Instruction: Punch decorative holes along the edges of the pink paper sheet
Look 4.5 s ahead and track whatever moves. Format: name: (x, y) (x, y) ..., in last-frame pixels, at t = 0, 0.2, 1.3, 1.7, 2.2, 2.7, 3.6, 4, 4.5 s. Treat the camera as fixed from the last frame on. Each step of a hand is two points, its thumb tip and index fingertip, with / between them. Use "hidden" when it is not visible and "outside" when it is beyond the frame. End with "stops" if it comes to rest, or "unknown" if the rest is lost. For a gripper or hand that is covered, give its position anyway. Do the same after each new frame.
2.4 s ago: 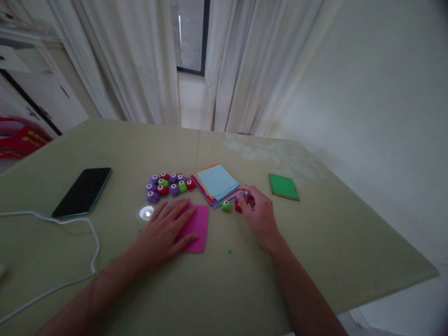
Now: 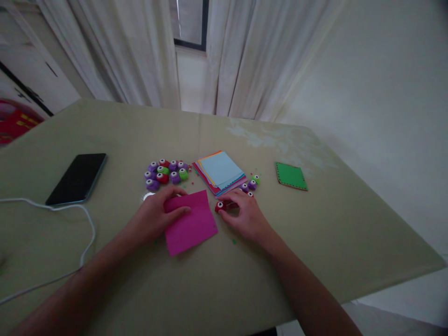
pink paper sheet: (190, 222) (190, 221) (191, 219) (191, 218) (194, 215) stops
red craft punch: (220, 206) (220, 206) (218, 209) (214, 217) (214, 218) (214, 221) stops
left hand: (190, 206)/(185, 197) (192, 206)/(186, 198) (191, 204)/(185, 195) (193, 203)/(190, 190) (199, 232)/(203, 208) (199, 230)/(203, 206) (199, 229)/(203, 205) (199, 230)/(202, 205) (203, 227)/(213, 219)
right hand: (221, 210)/(217, 203) (219, 209)/(217, 204) (218, 213)/(216, 207) (215, 219)/(211, 215) (214, 221)/(212, 215) (214, 224)/(213, 219) (214, 225)/(212, 218) (214, 224)/(212, 217) (226, 219)/(217, 214)

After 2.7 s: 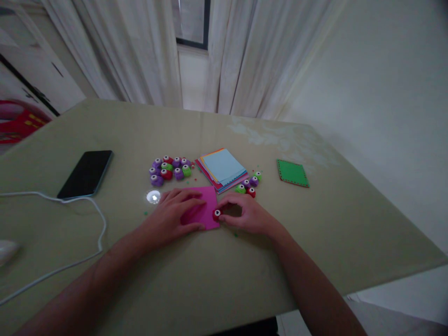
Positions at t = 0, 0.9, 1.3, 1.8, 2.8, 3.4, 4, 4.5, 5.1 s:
left hand: (202, 224)/(206, 201) (202, 223)/(206, 200) (202, 223)/(205, 200) (206, 221)/(216, 213) (207, 224)/(214, 206) (208, 224)/(213, 207) (208, 228)/(219, 214) (205, 226)/(219, 216) (202, 223)/(217, 218)
right hand: (217, 218)/(216, 213) (217, 218)/(215, 212) (217, 218)/(215, 211) (228, 213)/(220, 208) (221, 219)/(216, 212) (220, 220)/(216, 212) (224, 218)/(216, 212) (224, 218)/(215, 217) (218, 221)/(224, 224)

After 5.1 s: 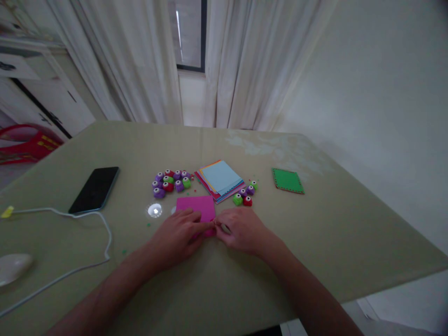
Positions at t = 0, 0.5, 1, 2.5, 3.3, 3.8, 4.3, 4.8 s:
red craft punch: (215, 227) (216, 223) (218, 217) (216, 220) (215, 220) (218, 220) (217, 220) (220, 216)
left hand: (201, 232)/(216, 227) (198, 226)/(214, 215) (200, 226)/(205, 204) (200, 227)/(204, 204) (200, 226)/(205, 205) (200, 226)/(205, 205) (200, 226)/(205, 205) (200, 227)/(208, 215)
right hand: (217, 229)/(222, 233) (220, 218)/(215, 211) (220, 221)/(217, 218) (224, 222)/(215, 221) (222, 221)/(214, 223) (220, 224)/(217, 220) (219, 224)/(216, 221) (217, 218)/(220, 211)

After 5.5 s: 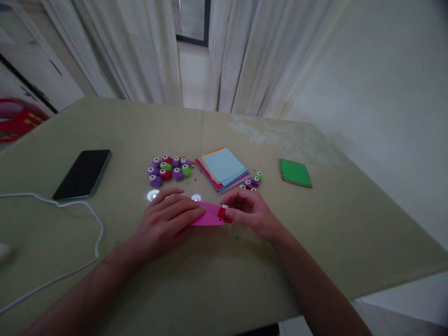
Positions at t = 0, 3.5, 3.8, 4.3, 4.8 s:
pink paper sheet: (202, 213) (205, 222) (211, 217) (220, 215) (231, 201)
red craft punch: (225, 213) hidden hidden (229, 198) (229, 198)
right hand: (224, 214)/(224, 206) (223, 243)/(211, 228) (218, 235)/(220, 230) (215, 229)/(219, 229) (216, 221)/(215, 224)

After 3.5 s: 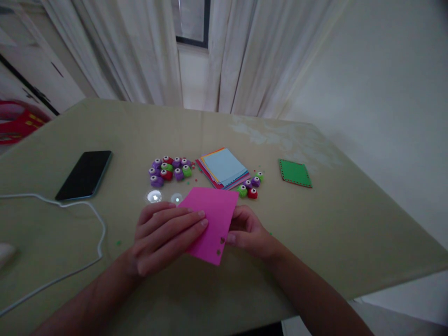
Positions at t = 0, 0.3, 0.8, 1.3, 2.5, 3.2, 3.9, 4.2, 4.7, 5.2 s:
pink paper sheet: (206, 221) (213, 216) (222, 215) (232, 201) (226, 199) (213, 204) (213, 208) (181, 179) (180, 218) (184, 220)
right hand: (224, 242)/(213, 227) (219, 234)/(222, 229) (216, 228)/(220, 229) (217, 221)/(216, 223) (216, 223)/(218, 227) (223, 222)/(222, 224) (237, 202)/(237, 206) (242, 195)/(242, 202) (239, 191)/(246, 200) (233, 195)/(231, 193)

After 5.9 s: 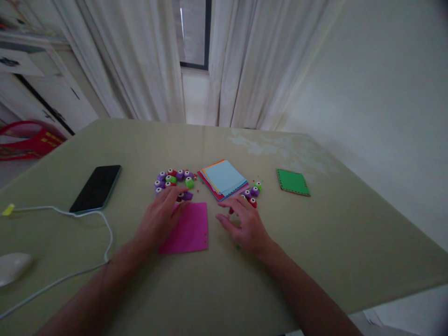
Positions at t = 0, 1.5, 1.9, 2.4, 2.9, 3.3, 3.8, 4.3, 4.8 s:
pink paper sheet: (186, 227) (193, 226) (192, 227) (192, 226) (194, 226) (197, 222) stops
purple craft punch: (186, 196) (221, 211) (221, 212) (220, 215) (215, 223) stops
left hand: (188, 203)/(189, 195) (195, 211)/(188, 210) (197, 213)/(189, 210) (196, 213)/(189, 209) (198, 211)/(196, 199) (204, 238)/(206, 216) (203, 237)/(207, 216) (207, 231)/(213, 220) (208, 241)/(213, 211)
right hand: (217, 217)/(216, 207) (219, 219)/(216, 207) (222, 220)/(216, 207) (222, 220)/(215, 209) (216, 228)/(211, 219) (217, 227)/(212, 219) (217, 228)/(211, 220) (225, 222)/(214, 214) (217, 229)/(211, 218)

